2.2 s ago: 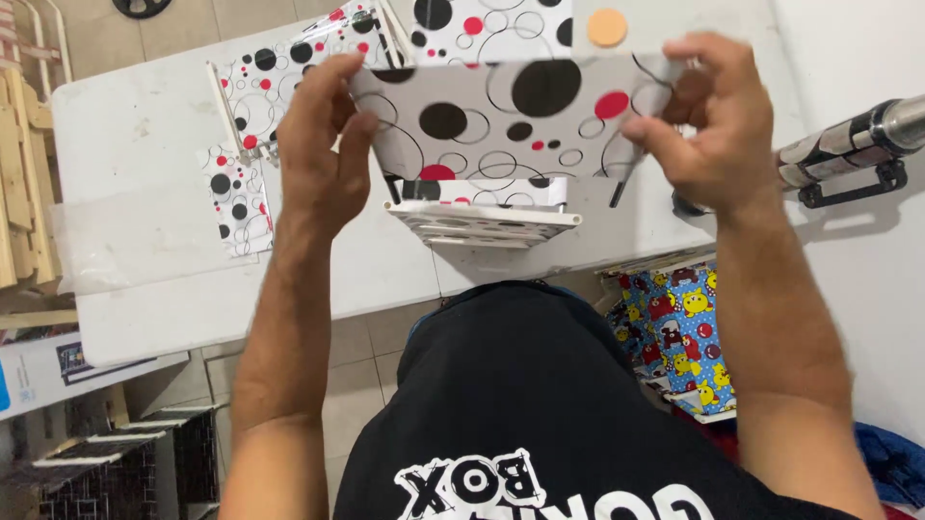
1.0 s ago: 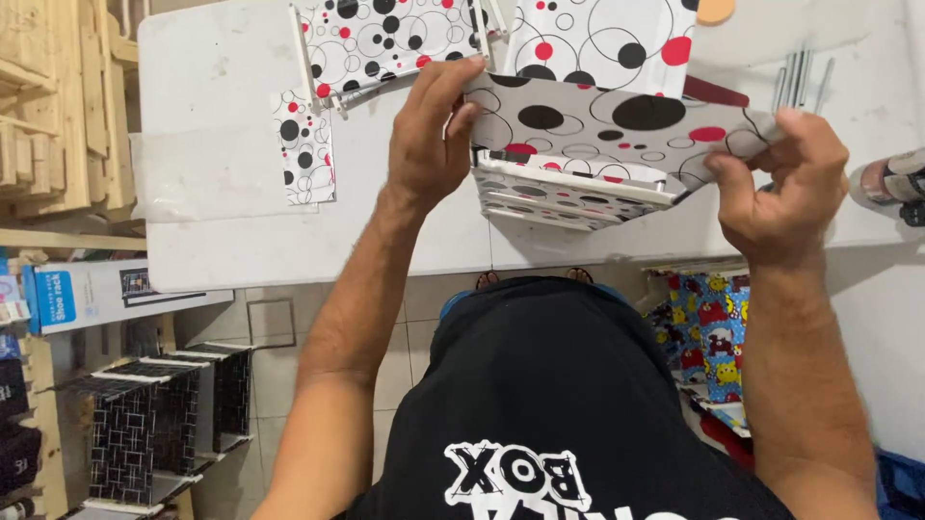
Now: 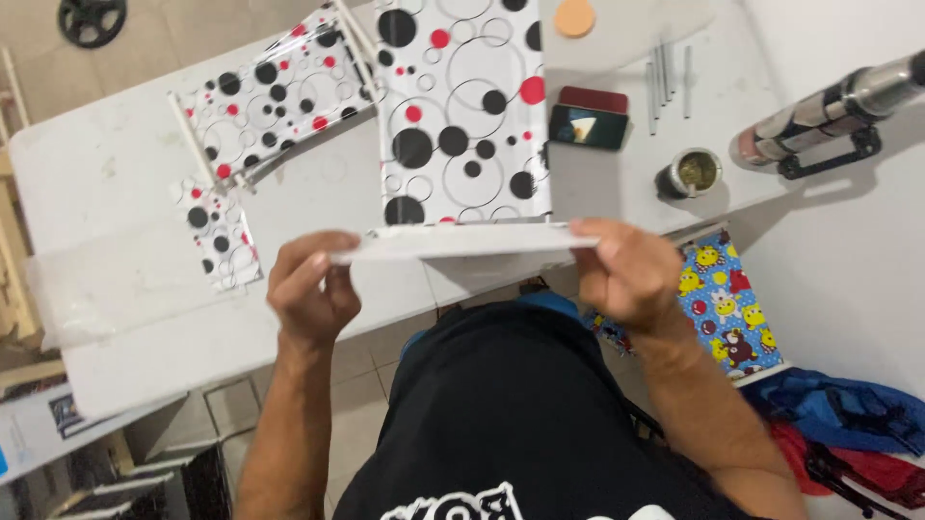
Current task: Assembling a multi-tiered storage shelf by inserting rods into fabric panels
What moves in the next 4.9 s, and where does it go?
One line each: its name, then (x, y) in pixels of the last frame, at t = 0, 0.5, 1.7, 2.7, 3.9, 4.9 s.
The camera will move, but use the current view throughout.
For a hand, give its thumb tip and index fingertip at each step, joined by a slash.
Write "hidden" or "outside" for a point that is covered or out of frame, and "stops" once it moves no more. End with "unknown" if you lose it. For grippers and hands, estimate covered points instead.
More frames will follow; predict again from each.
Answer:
dotted fabric side panel with rods: (465, 246) (470, 222) (466, 205) (478, 199) (460, 197) (469, 210)
left hand: (350, 256)/(328, 261) (344, 252)/(325, 247) (338, 233)/(336, 223) (350, 205)/(347, 185) (345, 253)/(325, 246) (331, 200)/(376, 190)
right hand: (565, 236)/(573, 232) (586, 245)/(597, 241) (594, 221)/(631, 215) (598, 223)/(638, 222) (592, 226)/(622, 210) (640, 203)/(635, 174)

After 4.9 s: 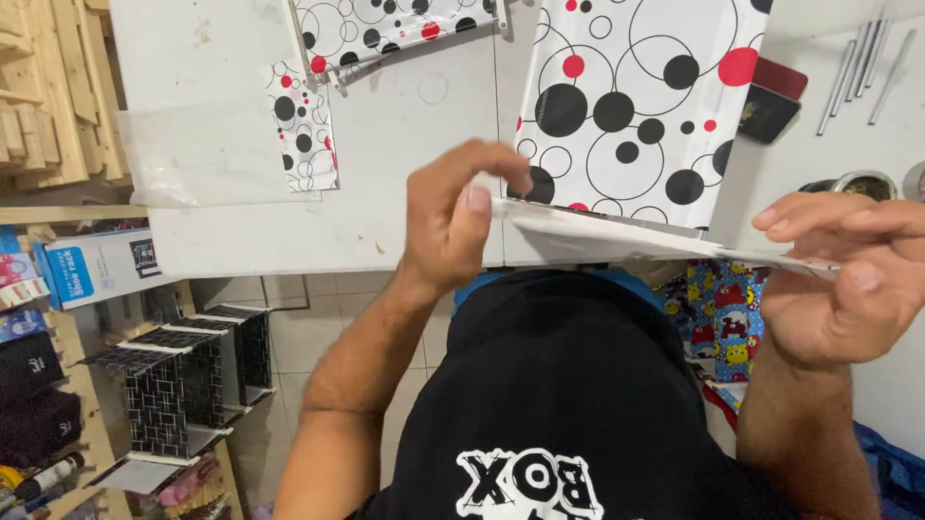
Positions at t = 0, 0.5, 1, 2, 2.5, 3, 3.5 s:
dotted fabric side panel with rods: (650, 240) (660, 209) (677, 172) (652, 249) (638, 221) stops
dotted fabric shelf tier with white end brackets: (393, 23) (393, 23) (393, 23) (393, 23) (393, 23) outside outside
left hand: (485, 186)/(529, 173) (482, 187)/(518, 199) (503, 201)/(535, 209) (461, 251)/(505, 203) (421, 92)/(426, 92) (398, 39)/(417, 46) (373, 29)/(388, 43)
right hand: (854, 269)/(856, 225) (857, 282)/(795, 272) (854, 252)/(803, 264) (864, 312)/(793, 234) unknown

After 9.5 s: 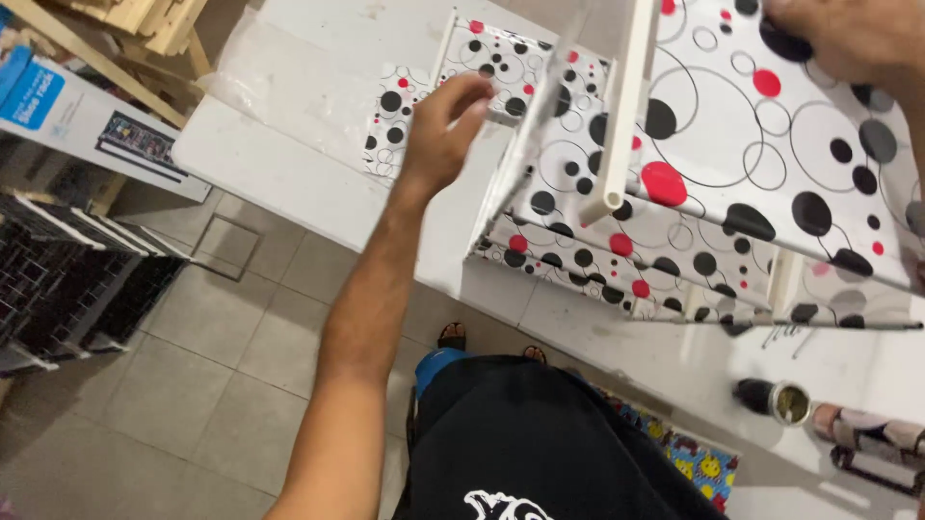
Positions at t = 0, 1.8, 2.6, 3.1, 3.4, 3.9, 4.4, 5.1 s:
dotted fabric shelf tier with white end brackets: hidden hidden (811, 119) (737, 72) (728, 61) (742, 73) (729, 78) (737, 82)
left hand: (482, 106)/(496, 84) outside unknown

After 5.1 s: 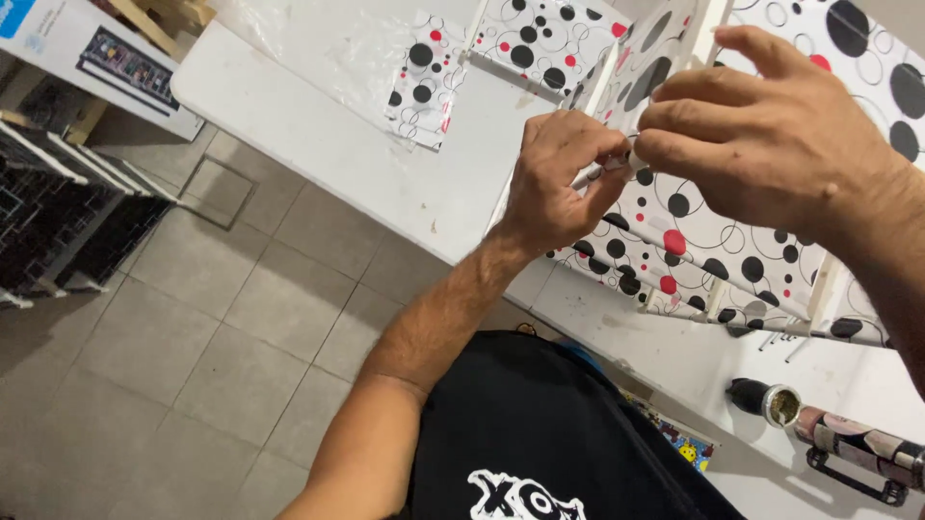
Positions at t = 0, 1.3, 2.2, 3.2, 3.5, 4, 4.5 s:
multi-tier dotted fabric shelf unit: (694, 246) (628, 218) stops
dotted fabric shelf tier with white end brackets: (831, 87) (781, 150) stops
clear plastic bag with an orange disc: hidden hidden (733, 229) (733, 229) (733, 229) (733, 226) (735, 209)
left hand: (629, 162)/(624, 157) (526, 205)/(519, 200) (522, 364)/(508, 357) (501, 367)/(491, 365) (510, 369)/(499, 368) (498, 379)/(488, 379) (442, 415)/(437, 402)
right hand: (668, 143)/(639, 146) outside (709, 322)/(738, 304) (713, 318)/(727, 302) (702, 314)/(694, 305) (672, 270)/(685, 247) (698, 245)/(710, 221)

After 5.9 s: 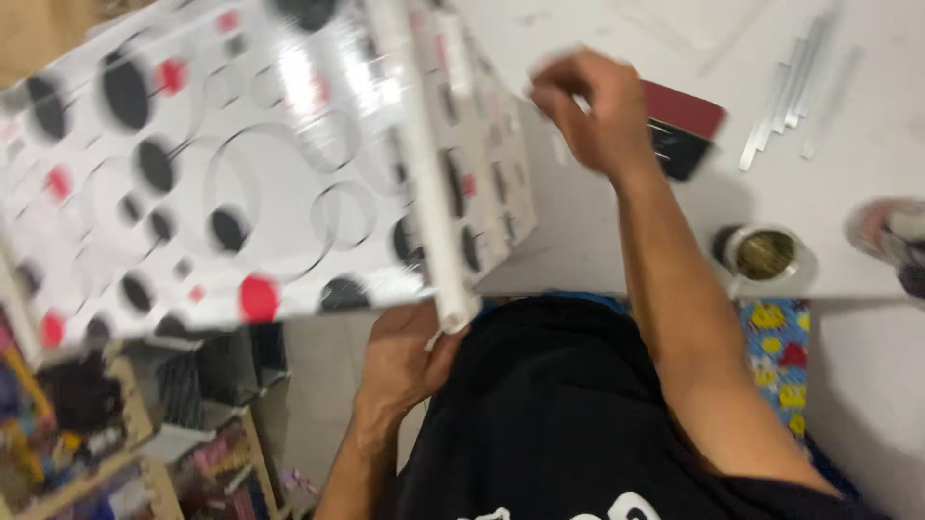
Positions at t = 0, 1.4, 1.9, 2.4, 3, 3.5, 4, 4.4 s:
dotted fabric side panel with rods: (451, 166) (525, 372) (348, 306) (295, 347) (261, 336) (252, 336) (229, 324) (276, 271)
multi-tier dotted fabric shelf unit: (405, 181) (449, 214) (335, 262) (270, 295) (251, 318) (236, 317) (228, 334) (288, 274)
dotted fabric shelf tier with white end brackets: (231, 181) (421, 233) (271, 196) (202, 235) (186, 250) (196, 246) (168, 248) (236, 152)
left hand: (460, 325)/(445, 327) (378, 405)/(377, 402) (252, 274)/(234, 250) (233, 267)/(240, 263) (221, 280)/(240, 275) (229, 274)/(254, 265) (131, 276)/(69, 258) (429, 330)/(434, 324)
right hand: (541, 94)/(536, 86) (676, 373)/(648, 338) (527, 326)/(556, 298) (180, 298)/(146, 292) (187, 283)/(152, 272) (191, 284)/(165, 279) (395, 348)/(366, 304) (434, 299)/(420, 289)

